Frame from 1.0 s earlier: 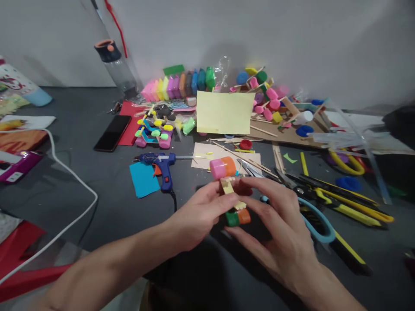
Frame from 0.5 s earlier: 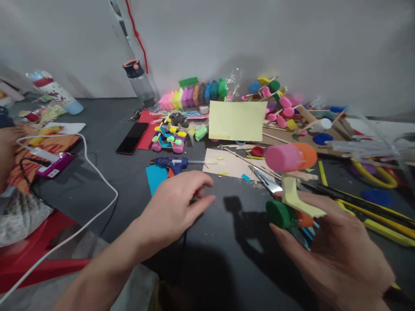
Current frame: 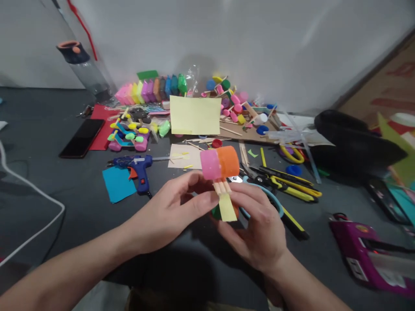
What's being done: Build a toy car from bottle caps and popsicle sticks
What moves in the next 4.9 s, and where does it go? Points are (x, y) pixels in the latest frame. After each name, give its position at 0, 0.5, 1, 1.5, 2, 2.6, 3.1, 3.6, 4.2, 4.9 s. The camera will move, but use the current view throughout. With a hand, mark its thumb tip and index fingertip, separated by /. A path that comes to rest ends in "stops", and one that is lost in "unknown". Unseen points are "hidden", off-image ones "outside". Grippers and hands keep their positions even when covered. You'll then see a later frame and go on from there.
bottle-cap toy car with yellow paper strip: (222, 184) (203, 185) (203, 186) (204, 189) (204, 190) (204, 190) (208, 194) stops
left hand: (223, 192)/(229, 192) (207, 188)/(203, 192) (207, 184)/(207, 195) (205, 184)/(205, 197) (208, 186)/(208, 196) (207, 188)/(199, 199) (208, 193)/(200, 205) (209, 194)/(202, 206) (209, 194)/(202, 206) (212, 196)/(207, 212)
right hand: (217, 213)/(216, 194) (208, 212)/(207, 194) (204, 213)/(202, 194) (203, 213)/(201, 199) (204, 216)/(200, 199) (203, 218)/(203, 201) (210, 205)/(204, 206) (210, 206)/(206, 209) stops

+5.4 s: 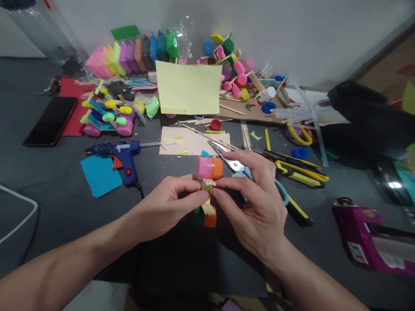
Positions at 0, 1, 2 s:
right hand: (215, 183)/(215, 185) (216, 190)/(211, 194) (230, 196)/(216, 194)

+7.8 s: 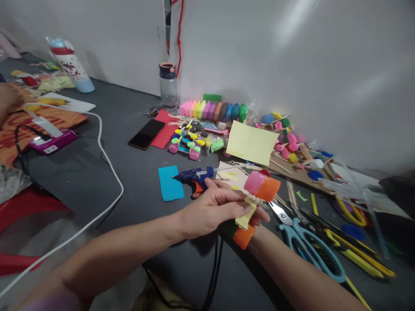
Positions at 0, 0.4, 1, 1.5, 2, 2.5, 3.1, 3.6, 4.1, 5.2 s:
bottle-cap toy car with yellow paper strip: (250, 209) (242, 198) (252, 219) (252, 225) (249, 226) (247, 225) (244, 222) (247, 223) (249, 226) (253, 227)
left hand: (260, 205)/(275, 222) (257, 195)/(265, 206) (256, 212)/(272, 216) (258, 231)/(268, 228) (264, 239)/(264, 231) (261, 231)/(265, 236) (261, 235)/(251, 230) (254, 230)/(255, 233) (257, 218)/(261, 237) (254, 212)/(280, 231)

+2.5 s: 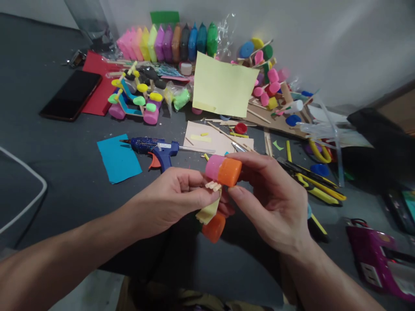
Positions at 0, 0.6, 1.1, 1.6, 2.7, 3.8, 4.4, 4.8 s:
left hand: (232, 201)/(236, 207) (232, 205)/(221, 200) (223, 201)/(224, 205) (226, 185)/(233, 205) (221, 178)/(255, 199) (230, 197)/(239, 211) (228, 186)/(233, 208) (225, 183)/(233, 206)
right hand: (228, 185)/(227, 158) (222, 186)/(223, 158) (226, 184)/(226, 157) (228, 183)/(228, 159) (238, 178)/(233, 150) (227, 182)/(224, 156) stops

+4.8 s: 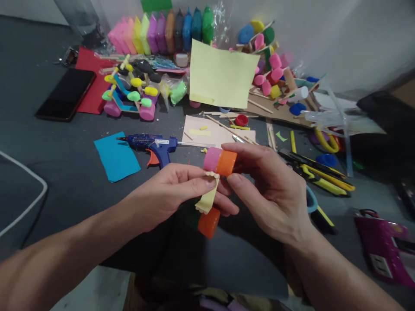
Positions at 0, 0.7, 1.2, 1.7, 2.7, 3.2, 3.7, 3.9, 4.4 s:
bottle-cap toy car with yellow paper strip: (211, 191) (209, 190) (211, 191) (211, 190) (211, 195) (210, 186) (209, 177) (208, 178) (207, 193)
left hand: (224, 177)/(233, 200) (224, 180)/(233, 205) (220, 172)/(237, 196) (221, 172)/(232, 193) (220, 192)/(238, 198) (218, 178)/(227, 189) (221, 170)/(219, 180) (220, 172)/(217, 179) (231, 182)/(220, 192)
right hand: (227, 174)/(222, 148) (224, 177)/(220, 150) (228, 170)/(221, 148) (226, 170)/(220, 149) (230, 175)/(224, 150) (219, 171)/(218, 177) (273, 127)/(267, 149) (251, 149)/(251, 121) (225, 182)/(213, 155)

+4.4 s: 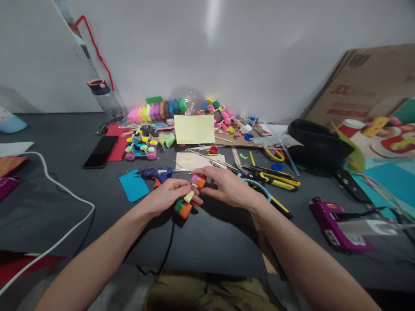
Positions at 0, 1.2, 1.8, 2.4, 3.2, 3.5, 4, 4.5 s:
bottle-cap toy car with yellow paper strip: (191, 195) (195, 189) (191, 189) (192, 189) (194, 189) (192, 186) (185, 179) (184, 177)
left hand: (198, 184)/(199, 194) (193, 187)/(192, 185) (194, 191)/(192, 189) (194, 191)/(193, 187) (189, 196)/(193, 189) (192, 190)/(192, 182) (191, 186)/(189, 174) (188, 184)/(187, 173)
right hand: (201, 188)/(191, 173) (202, 197)/(205, 185) (198, 191)/(197, 193) (197, 191)/(196, 190) (203, 192)/(194, 184) (202, 192)/(200, 176) (240, 187)/(246, 185) (246, 191)/(247, 194)

